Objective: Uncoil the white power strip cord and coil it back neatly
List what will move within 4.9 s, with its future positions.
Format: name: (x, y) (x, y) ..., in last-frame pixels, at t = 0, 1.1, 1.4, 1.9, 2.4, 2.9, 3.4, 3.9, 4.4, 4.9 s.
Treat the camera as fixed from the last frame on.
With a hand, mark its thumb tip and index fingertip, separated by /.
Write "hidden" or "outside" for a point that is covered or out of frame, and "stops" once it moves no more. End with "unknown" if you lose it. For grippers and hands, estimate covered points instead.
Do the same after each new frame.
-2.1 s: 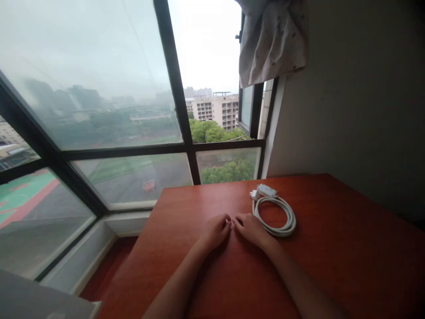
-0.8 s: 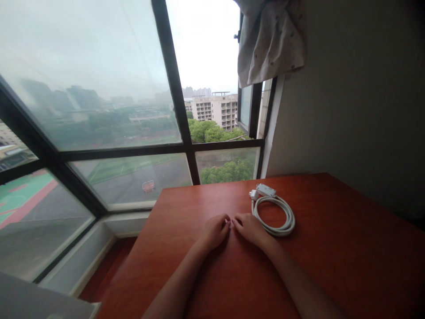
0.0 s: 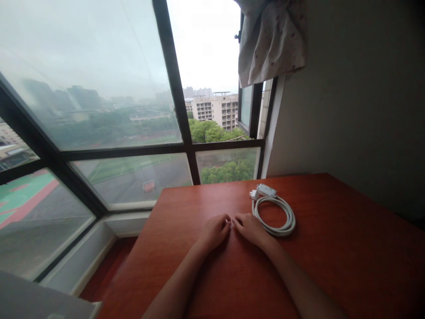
white power strip with cord: (272, 211) (272, 211) (272, 211) (272, 211) (272, 211) (266, 212) (232, 228) (232, 228) (229, 218) (228, 213)
left hand: (229, 223)/(230, 223) (229, 224)/(230, 223) (229, 223)/(230, 224) (229, 223)/(230, 224) (230, 225)/(230, 223) (230, 224)/(231, 223) (217, 214)/(214, 218) (216, 213)/(213, 217) (199, 206)/(196, 210) (181, 206)/(177, 212)
right hand: (234, 219)/(237, 226) (234, 220)/(236, 226) (234, 220)/(236, 226) (234, 220)/(236, 227) (283, 198)/(288, 195) (278, 205)/(277, 202) (241, 213)/(241, 215) (243, 211)/(242, 216) (252, 203)/(251, 207) (274, 201)/(272, 206)

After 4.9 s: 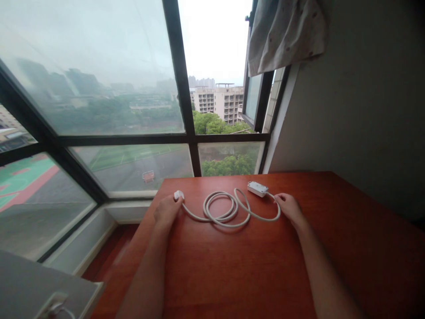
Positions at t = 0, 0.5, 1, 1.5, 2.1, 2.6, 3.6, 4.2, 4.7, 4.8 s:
left hand: (182, 197)/(178, 202) (184, 194)/(179, 201) (209, 206)/(208, 206) (213, 197)/(212, 199) (220, 198)/(223, 191) (219, 198)/(223, 191) (229, 203)/(236, 195) (257, 223)/(262, 215) (272, 238)/(268, 228) (272, 238)/(267, 227)
right hand: (276, 196)/(273, 201) (283, 199)/(279, 203) (274, 202)/(273, 203) (273, 196)/(271, 198) (265, 195)/(263, 195) (265, 201)/(264, 203) (246, 202)/(243, 203) (258, 194)/(253, 204) (255, 197)/(252, 196) (254, 200)/(251, 197)

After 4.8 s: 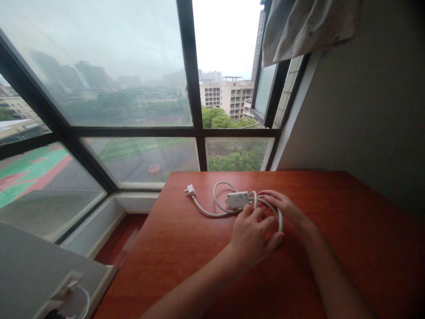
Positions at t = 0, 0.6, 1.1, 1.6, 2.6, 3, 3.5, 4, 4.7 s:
white power strip with cord: (239, 204) (246, 206) (246, 209) (250, 216) (243, 211) (238, 211) (233, 210) (231, 205) (233, 210)
left hand: (281, 235)/(276, 225) (253, 216)/(264, 210) (220, 194)/(224, 195) (245, 211)/(252, 193) (222, 211)/(224, 203) (214, 214)/(216, 205) (191, 216)/(198, 207) (162, 216)/(163, 207) (175, 200)/(173, 193)
right hand: (263, 197)/(259, 194) (267, 205)/(259, 199) (267, 205)/(260, 200) (260, 201)/(253, 198) (272, 202)/(271, 197) (274, 202)/(276, 199) (277, 201)/(279, 201) (289, 200)/(291, 202) (284, 198)/(282, 198)

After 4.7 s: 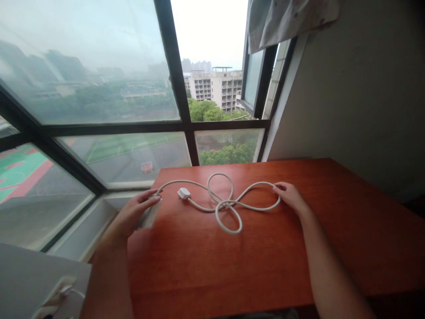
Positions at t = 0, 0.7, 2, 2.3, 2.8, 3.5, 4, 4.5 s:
white power strip with cord: (224, 203) (224, 204) (240, 195) (232, 199) (234, 198) (236, 196) (234, 203) (229, 216)
left hand: (163, 198)/(162, 191) (178, 190)/(179, 186) (244, 200)/(250, 193) (197, 196)/(196, 203) (201, 198)/(198, 197) (201, 192)/(197, 185) (186, 216)/(193, 205) (186, 239)/(192, 239)
right hand: (273, 188)/(272, 188) (275, 178)/(274, 176) (250, 190)/(247, 185) (259, 190)/(256, 189) (266, 196)/(261, 193) (265, 194)/(260, 193) (263, 192)/(260, 192) (263, 194)/(260, 196)

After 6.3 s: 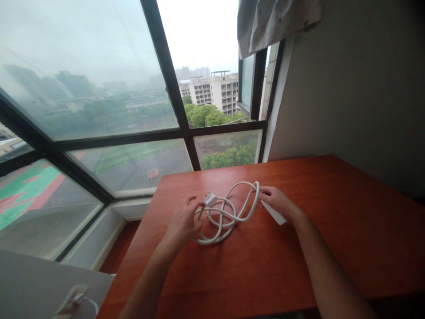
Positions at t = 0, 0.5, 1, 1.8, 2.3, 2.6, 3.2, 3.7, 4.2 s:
white power strip with cord: (230, 211) (232, 210) (225, 207) (220, 213) (219, 213) (215, 213) (217, 213) (217, 208) (219, 192)
left hand: (198, 218)/(205, 206) (227, 196)/(229, 190) (223, 192)/(227, 185) (203, 207)/(206, 206) (198, 198)/(200, 195) (202, 200)/(198, 195) (201, 201)/(202, 201) (186, 193)/(184, 195) (153, 197)/(151, 200)
right hand: (258, 196)/(254, 198) (247, 198)/(242, 196) unknown

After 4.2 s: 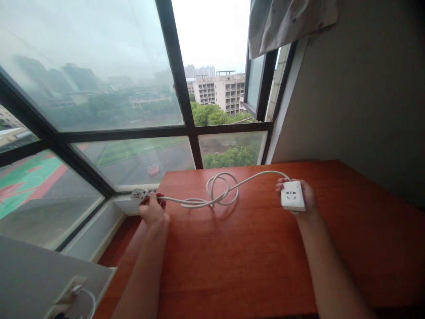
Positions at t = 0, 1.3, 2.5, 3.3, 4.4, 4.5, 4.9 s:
white power strip with cord: (223, 191) (230, 206) (232, 207) (232, 208) (234, 211) stops
left hand: (157, 192)/(154, 195) (209, 195)/(205, 197) (205, 194)/(202, 195) (201, 193)/(200, 193) (229, 204)/(230, 215) (230, 203)/(230, 213) (230, 197)/(231, 206)
right hand: (292, 180)/(288, 182) (239, 195)/(237, 190) (244, 199)/(240, 185) (244, 197)/(241, 192) (238, 196)/(234, 198) stops

